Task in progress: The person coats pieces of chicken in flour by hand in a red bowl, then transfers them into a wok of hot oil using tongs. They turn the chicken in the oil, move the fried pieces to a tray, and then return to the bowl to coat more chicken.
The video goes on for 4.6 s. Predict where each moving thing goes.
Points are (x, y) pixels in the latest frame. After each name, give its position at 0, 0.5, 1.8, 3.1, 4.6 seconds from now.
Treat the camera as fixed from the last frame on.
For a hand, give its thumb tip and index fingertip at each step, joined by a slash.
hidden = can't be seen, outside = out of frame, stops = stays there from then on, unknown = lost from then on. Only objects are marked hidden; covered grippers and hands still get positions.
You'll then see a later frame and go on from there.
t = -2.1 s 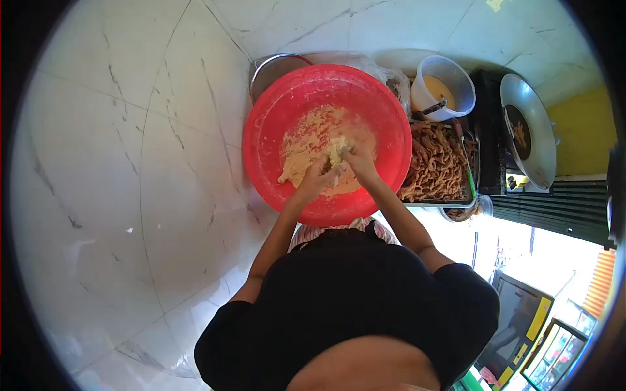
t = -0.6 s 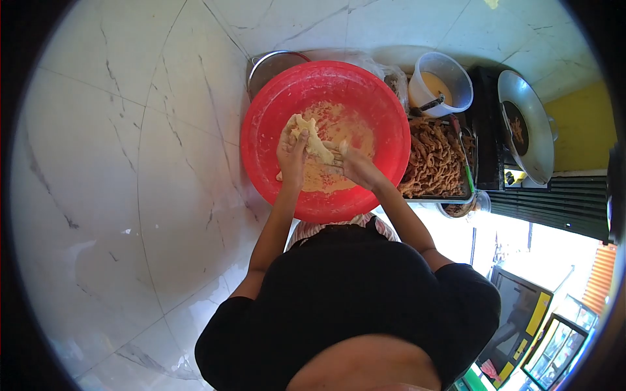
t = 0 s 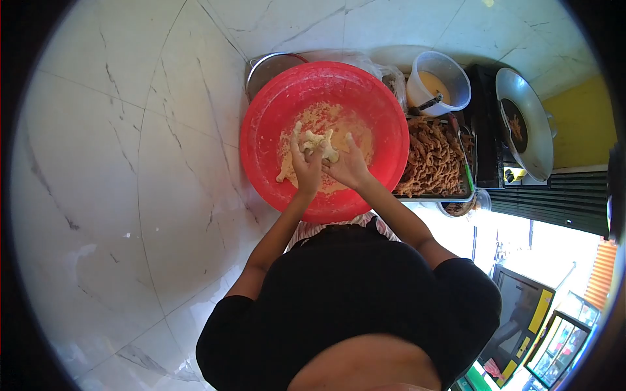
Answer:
flour-coated chicken piece: (319, 144) (324, 143) (326, 146) (335, 140) hidden
left hand: (322, 143)/(300, 124) (325, 138)/(303, 113) (311, 127)/(302, 111) (328, 137)/(314, 116) (293, 176)/(287, 168)
right hand: (351, 133)/(317, 139) (339, 153)/(329, 153) (343, 158)/(334, 155) (341, 161)/(334, 153) (346, 171)/(345, 163)

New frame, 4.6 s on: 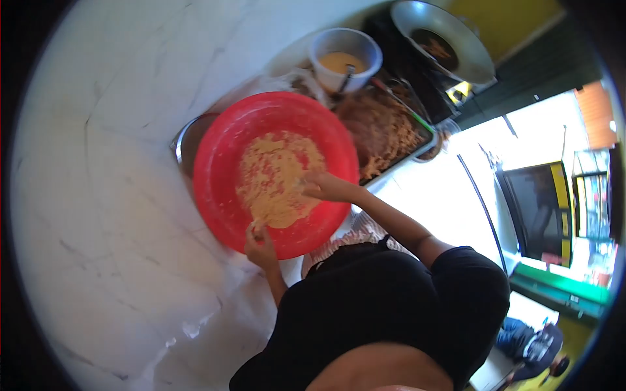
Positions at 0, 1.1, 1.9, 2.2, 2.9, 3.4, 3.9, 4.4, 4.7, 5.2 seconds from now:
metal tongs with green handle: (403, 104) (402, 106) (422, 111) (462, 138) (532, 157) (528, 80) (515, 62) (480, 56) (471, 58) (470, 54)
black stove knob: hidden (460, 97) (460, 97) (460, 97) (460, 97) (460, 97) (455, 98) (475, 96) stops
left hand: (264, 225)/(255, 222) (366, 139)/(354, 132) (365, 143)/(357, 134) (377, 143)/(367, 136) (405, 218)/(396, 221) (457, 140)/(452, 140) (452, 102)/(449, 100) (467, 107)/(464, 102) (478, 110)/(476, 106) (468, 116)/(461, 113)
right hand: (305, 194)/(301, 187) (418, 122)/(420, 118) (430, 136)/(445, 112) (468, 170)/(471, 154) (530, 172)/(532, 167) (535, 105)/(534, 93) (527, 89)/(524, 75) (499, 67)/(489, 53) (483, 67)/(479, 58) (484, 62)/(477, 52)

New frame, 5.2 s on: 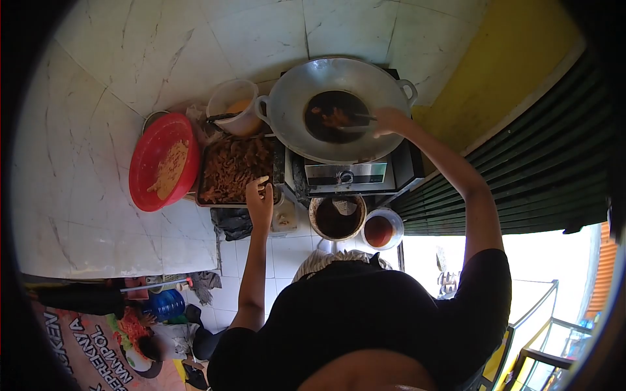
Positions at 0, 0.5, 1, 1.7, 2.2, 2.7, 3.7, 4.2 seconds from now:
metal tongs with green handle: (366, 123) (371, 126) (371, 124) (367, 120) (363, 123) (370, 125) (378, 116) (377, 108)
larger fried chicken piece: (336, 118) (341, 125) (340, 123) (336, 116) (337, 114) (336, 116) (331, 99) (329, 90)
left hand: (269, 185)/(264, 179) (269, 184)/(263, 178) (270, 185)/(263, 179) (268, 182)/(263, 176) (281, 178)/(275, 171) stops
right hand: (379, 136)/(381, 123) (392, 137)/(390, 120) (391, 137)/(390, 121) (388, 129)/(388, 118) (382, 134)/(381, 124) (394, 137)/(390, 127) (390, 124)/(390, 126) (389, 116)/(389, 118)

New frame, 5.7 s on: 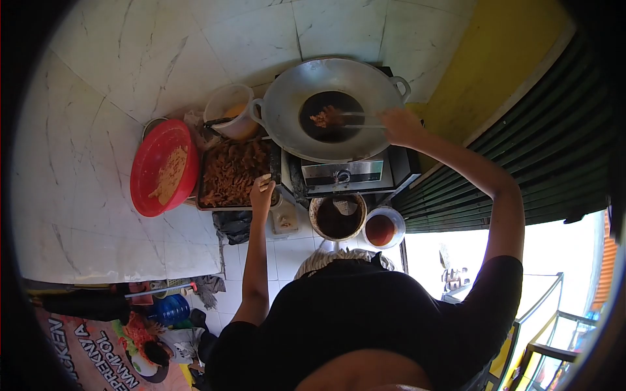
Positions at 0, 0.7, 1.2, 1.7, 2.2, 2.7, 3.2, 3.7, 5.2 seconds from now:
metal tongs with green handle: (364, 120) (332, 86) (233, 138) (234, 108) (357, 103) (361, 110) (366, 124) (368, 114) (363, 118)
larger fried chicken piece: (324, 117) (282, 87) (213, 166) hidden hidden hidden hidden hidden hidden
slender fried chicken piece: (337, 112) (337, 112) (337, 112) (337, 112) (334, 112) (333, 111) (334, 128) (330, 110) (326, 118)
left hand: (273, 181)/(269, 176) (264, 220)/(265, 220) (297, 312)/(300, 313) (243, 253)/(242, 251) (258, 175)/(253, 170) (277, 181)/(265, 171) stops
right hand: (389, 129)/(379, 112) (366, 94)/(355, 74) (249, 122)/(237, 122) (262, 98)/(244, 91) (380, 108)/(377, 94) (379, 117)/(377, 109) (389, 133)/(382, 119) (395, 128)/(387, 107) (391, 131)/(382, 110)

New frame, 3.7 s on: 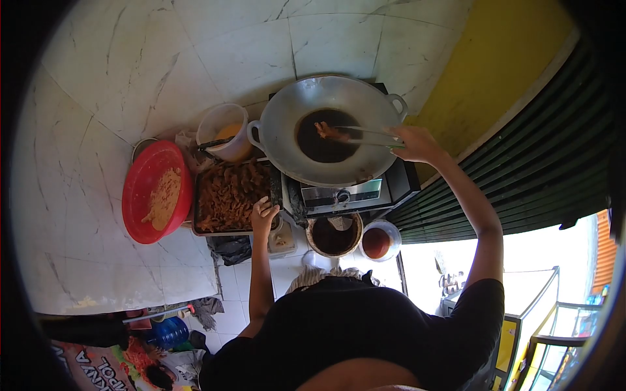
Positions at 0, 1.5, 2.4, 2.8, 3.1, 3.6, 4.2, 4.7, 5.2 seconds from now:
metal tongs with green handle: (370, 137) (365, 141) (306, 107) (222, 167) (224, 163) (313, 106) (340, 138) (344, 137) (354, 138)
slender fried chicken piece: (328, 131) (324, 139) (271, 111) hidden hidden hidden hidden hidden hidden
left hand: (277, 206)/(266, 198) (277, 207)/(268, 199) (261, 250)/(262, 250) (294, 325)/(296, 327) (291, 318)/(296, 320) (250, 251)/(249, 247) (282, 207)/(271, 197) stops
right hand: (397, 150)/(389, 129) (393, 153)/(384, 132) (338, 111)/(322, 92) (234, 152)/(218, 152) (239, 147)/(223, 148) (348, 106)/(333, 94) (365, 141)/(352, 130) (371, 142)/(359, 131) (380, 147)/(369, 133)

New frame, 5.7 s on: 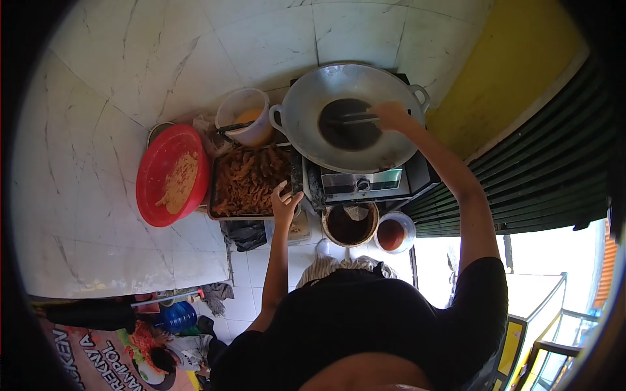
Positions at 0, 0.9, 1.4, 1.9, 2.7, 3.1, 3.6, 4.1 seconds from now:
metal tongs with green handle: (360, 118) (381, 128) (330, 107) (254, 156) (271, 172) (286, 162) (269, 165) (269, 165)
small fried chicken scrap: (338, 128) (344, 126) (286, 118) hidden hidden hidden hidden hidden
left hand: (302, 193)/(284, 183) (301, 192)/(287, 182) (296, 249)/(291, 248) (319, 331)/(320, 331) (184, 212)/(176, 208) (193, 198)/(187, 195) (189, 199)/(185, 194) (142, 208)/(143, 204)
right hand: (382, 122)/(374, 115) (412, 140)/(400, 124) (369, 108)/(351, 92) (272, 146)/(259, 145) (268, 195)/(287, 180) (281, 173)/(295, 162) (208, 182)/(207, 179) (204, 162)/(204, 157)

